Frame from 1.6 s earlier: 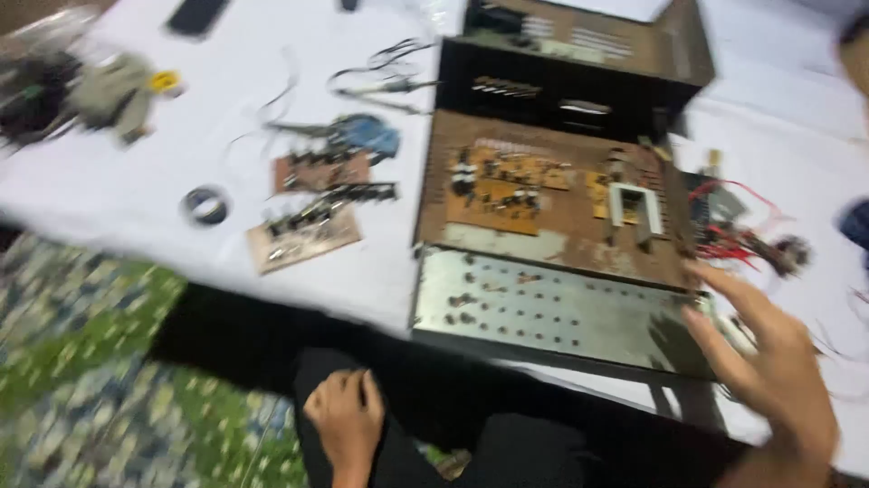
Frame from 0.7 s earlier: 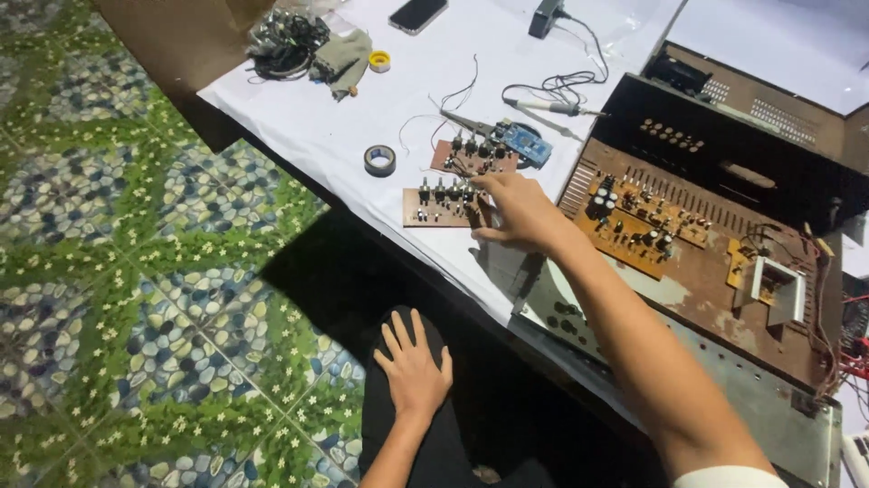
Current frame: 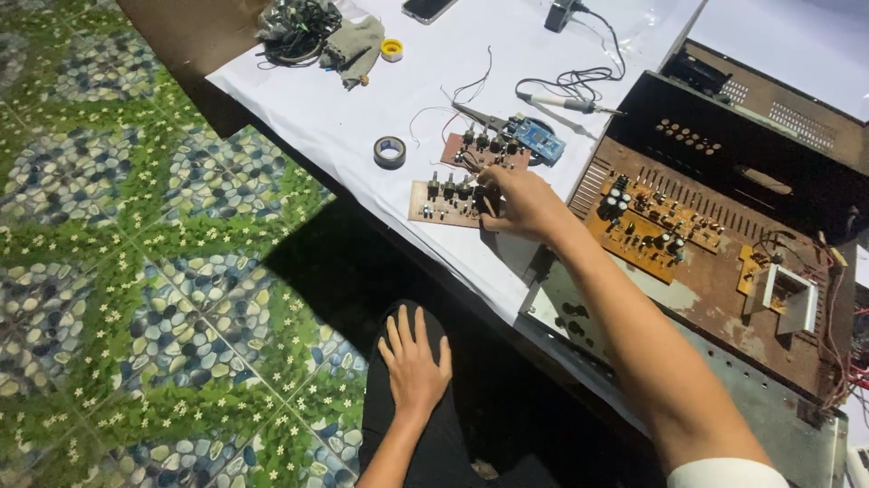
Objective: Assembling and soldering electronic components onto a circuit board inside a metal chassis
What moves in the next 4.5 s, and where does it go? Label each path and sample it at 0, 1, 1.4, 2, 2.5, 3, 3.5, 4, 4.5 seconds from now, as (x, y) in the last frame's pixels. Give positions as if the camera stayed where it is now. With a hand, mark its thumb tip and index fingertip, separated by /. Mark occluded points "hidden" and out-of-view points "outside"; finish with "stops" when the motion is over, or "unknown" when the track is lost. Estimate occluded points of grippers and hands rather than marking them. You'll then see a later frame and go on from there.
small blue circuit board: (538, 138) (538, 138) (538, 138) (538, 137) (537, 131) (745, 237) (727, 285) (699, 287) (694, 292)
tan circuit board with knobs: (452, 203) (475, 219) stops
left hand: (445, 342)/(417, 312) (439, 331)/(401, 310) (439, 330)/(401, 309) (436, 332)/(399, 312) (436, 338)/(400, 316) (439, 346)/(402, 322) stops
right hand: (488, 221)/(483, 182) (499, 190)/(520, 140) (511, 192)/(509, 171) (553, 166)/(558, 142) (539, 165)/(552, 148) (751, 281)/(766, 238) (726, 330)/(757, 295) (672, 321)/(719, 317) (679, 329)/(714, 305)

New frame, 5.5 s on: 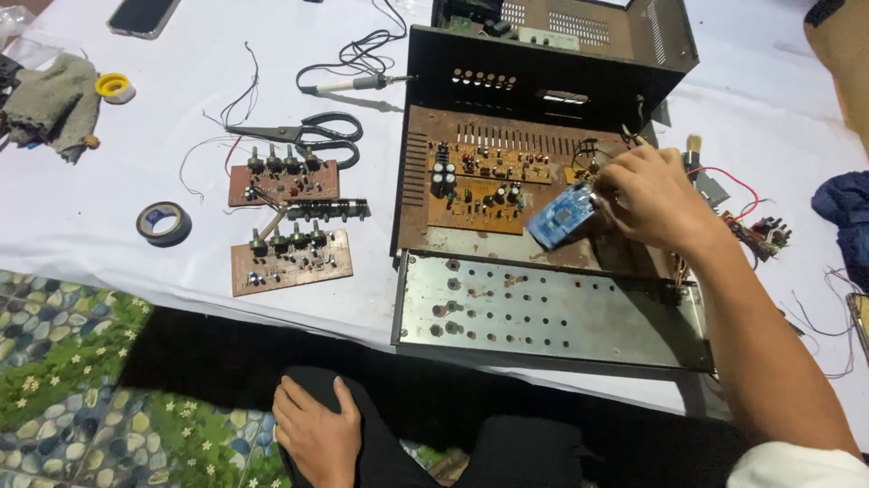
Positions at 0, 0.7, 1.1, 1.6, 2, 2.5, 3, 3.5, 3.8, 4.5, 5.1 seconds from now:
small blue circuit board: (562, 216) (558, 210) (545, 222) (545, 222) (545, 222) (545, 222) (543, 220) (540, 216) (539, 215) (536, 215) (532, 216)
right hand: (607, 207)/(601, 185) (570, 225)/(584, 229) (558, 231)/(555, 175) (556, 183)/(536, 149) (559, 212)/(549, 164) (553, 189)/(549, 167) (553, 253)/(551, 188) (552, 246)/(548, 183) (551, 244)/(550, 187) (554, 245)/(553, 190) (555, 246)/(544, 197)

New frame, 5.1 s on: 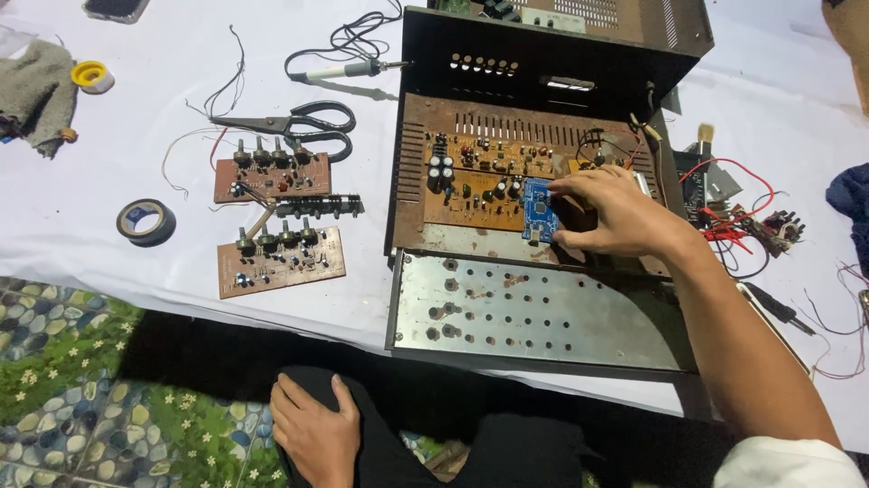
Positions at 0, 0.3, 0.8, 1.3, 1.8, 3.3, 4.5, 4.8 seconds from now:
small blue circuit board: (539, 210) (541, 211) (546, 205) (556, 195) stops
left hand: (335, 384)/(281, 381) (335, 382)/(282, 379) (335, 381)/(281, 380) (337, 374)/(283, 373) (340, 367)/(285, 366) (339, 365)/(285, 365) (343, 360)/(284, 359) (341, 359)/(283, 357)
right hand: (562, 241)/(551, 189) (562, 249)/(556, 199) (560, 238)/(560, 208) (445, 156)/(428, 124) (339, 139)/(328, 115) (333, 180)/(331, 178) (379, 32)/(366, 20) (345, 36)/(336, 23)

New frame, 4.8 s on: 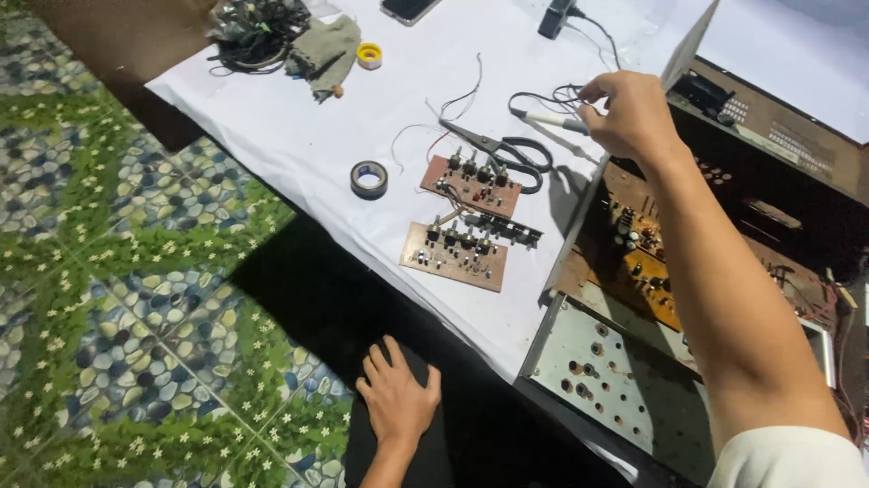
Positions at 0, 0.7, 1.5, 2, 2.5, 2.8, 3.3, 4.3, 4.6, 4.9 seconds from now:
thin yellow wire: (402, 131) (402, 131) (431, 108) (532, 442) (509, 445) (528, 466) outside outside outside outside
left hand: (429, 370)/(384, 340) (432, 365)/(384, 337) (415, 358)/(378, 339) (516, 440)/(550, 447) outside outside outside outside outside outside
right hand: (589, 112)/(586, 100) (440, 146)/(433, 142) (435, 132)/(445, 129) outside outside outside outside outside outside outside

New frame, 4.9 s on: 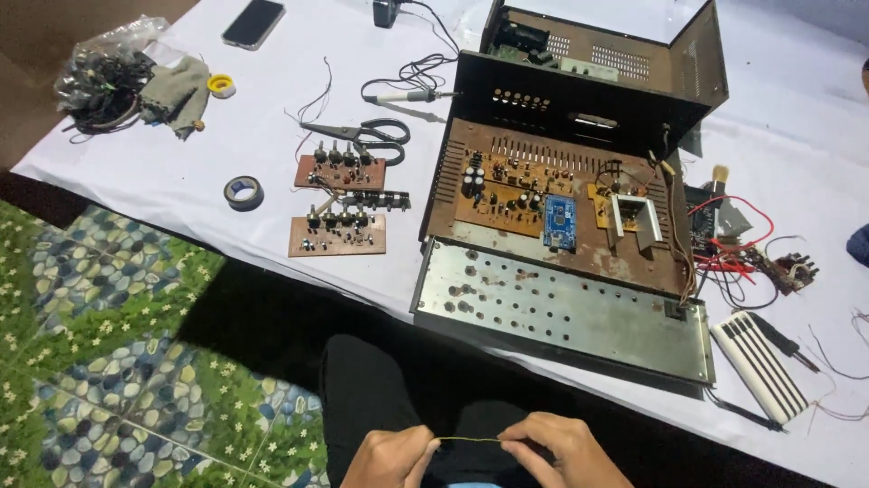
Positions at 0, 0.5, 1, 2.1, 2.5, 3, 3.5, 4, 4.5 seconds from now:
thin yellow wire: (468, 439) (478, 423) (478, 424) (472, 395) (483, 388) (519, 390) (499, 375) (497, 370) (411, 326)
left hand: (432, 440)/(419, 460) (459, 414)/(436, 434) (448, 425)/(437, 436) (437, 385)/(436, 404) (445, 377)/(442, 394) (474, 396)/(465, 411) (454, 384)/(453, 394) (459, 384)/(460, 397) (391, 341)/(408, 357)
right hand: (508, 451)/(506, 448) (526, 411)/(524, 407) (521, 437)/(514, 432) (519, 413)/(518, 410) (529, 408)/(538, 408) (580, 383)/(579, 381) (558, 370)/(554, 348) (543, 370)/(545, 357) (507, 381)/(500, 373)

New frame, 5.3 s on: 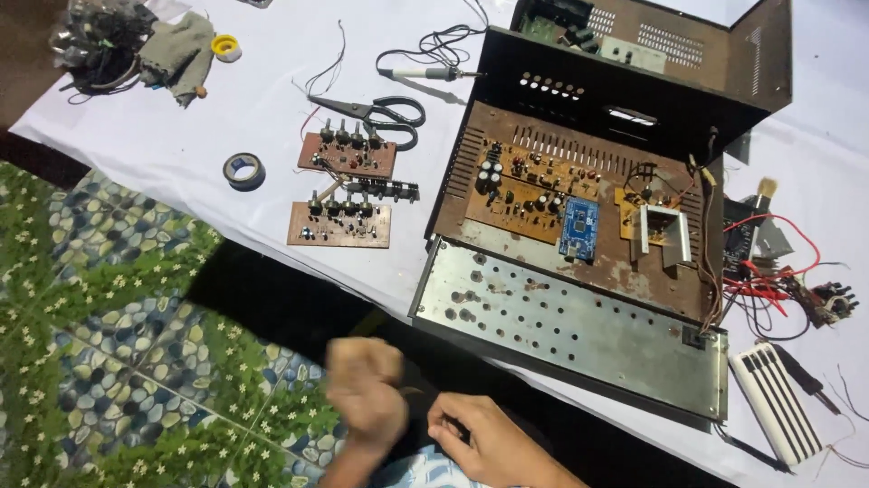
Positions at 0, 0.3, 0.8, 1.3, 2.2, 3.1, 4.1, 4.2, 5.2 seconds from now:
thin yellow wire: (369, 325) (391, 327) (501, 366) (488, 370) hidden (529, 283) (541, 161) stops
left hand: (354, 352)/(379, 360) (384, 342)/(402, 358) (477, 386)/(472, 405) (471, 387)/(458, 409) (445, 355)/(456, 360) (506, 310)/(501, 322) (530, 128)/(521, 153) (532, 124)/(526, 151) (532, 134)/(521, 150)
right hand: (437, 436)/(440, 439) (486, 397)/(479, 391) (535, 365)/(528, 340) (594, 291)/(586, 274) (557, 285)/(552, 279) (567, 249)/(561, 238) (550, 165)/(553, 153) (552, 164)/(554, 154) (546, 181)/(551, 172)

